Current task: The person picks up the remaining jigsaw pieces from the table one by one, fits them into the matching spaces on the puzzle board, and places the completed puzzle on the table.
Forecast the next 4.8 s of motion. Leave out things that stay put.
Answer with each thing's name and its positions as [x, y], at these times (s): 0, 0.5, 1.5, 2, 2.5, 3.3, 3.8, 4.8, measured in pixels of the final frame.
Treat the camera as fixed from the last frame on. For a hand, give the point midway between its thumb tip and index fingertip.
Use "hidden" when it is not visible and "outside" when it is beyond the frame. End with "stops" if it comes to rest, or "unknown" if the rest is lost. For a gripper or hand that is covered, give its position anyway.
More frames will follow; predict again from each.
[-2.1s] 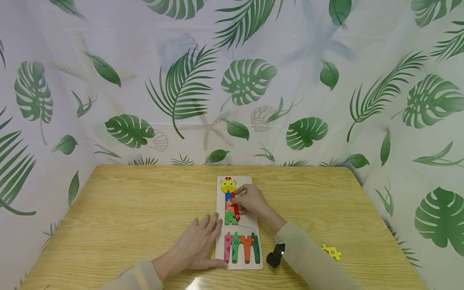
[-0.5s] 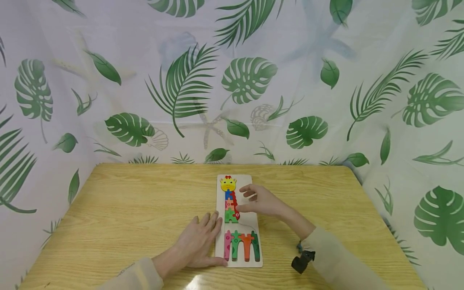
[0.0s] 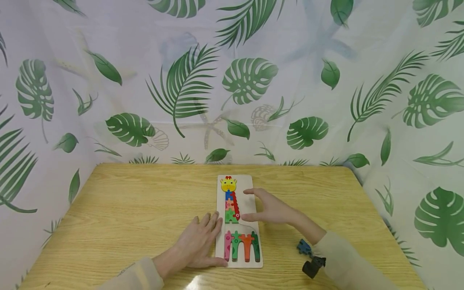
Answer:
right hand: [249, 199] [254, 204] [270, 212] [278, 215] [285, 222] [299, 232] [309, 239] [321, 243]

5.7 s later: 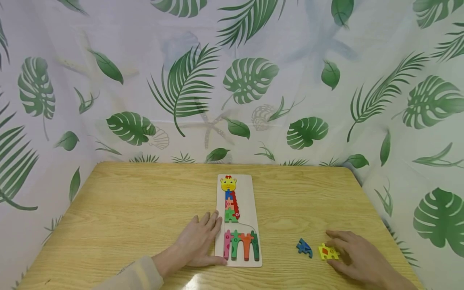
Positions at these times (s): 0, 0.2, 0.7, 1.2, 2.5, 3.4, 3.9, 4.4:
yellow jigsaw piece: [328, 252] [328, 252] [324, 249] [314, 244] [285, 240] [268, 236] [261, 234] [253, 232]
right hand: [324, 245] [323, 245] [320, 241] [311, 237] [285, 233] [269, 230] [263, 228] [257, 227]

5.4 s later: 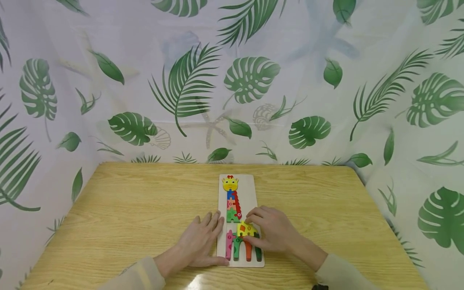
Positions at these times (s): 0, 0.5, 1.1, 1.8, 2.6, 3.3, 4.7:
yellow jigsaw piece: [246, 230] [241, 229] [237, 225] stops
right hand: [251, 225] [247, 224] [243, 221] stops

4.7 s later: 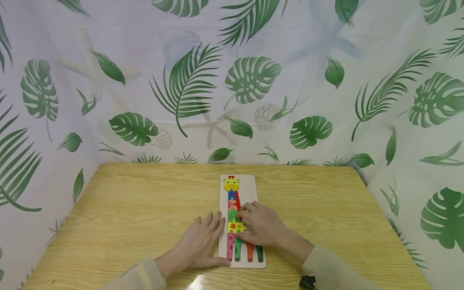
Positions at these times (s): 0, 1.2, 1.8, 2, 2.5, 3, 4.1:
right hand: [242, 220] [255, 223] [265, 225] [268, 226] [280, 229] [290, 232] [301, 237]

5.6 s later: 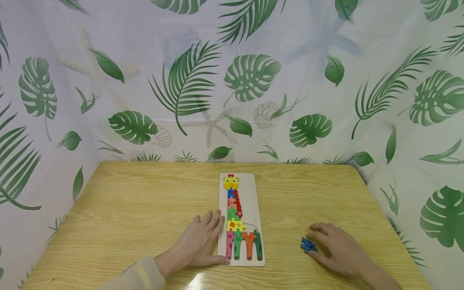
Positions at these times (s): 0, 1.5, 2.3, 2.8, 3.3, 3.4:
blue jigsaw piece: [309, 246] [305, 242] [295, 237] [289, 236] [284, 234] [282, 233]
right hand: [306, 236] [304, 235] [294, 229] [290, 228] [285, 226] [284, 225]

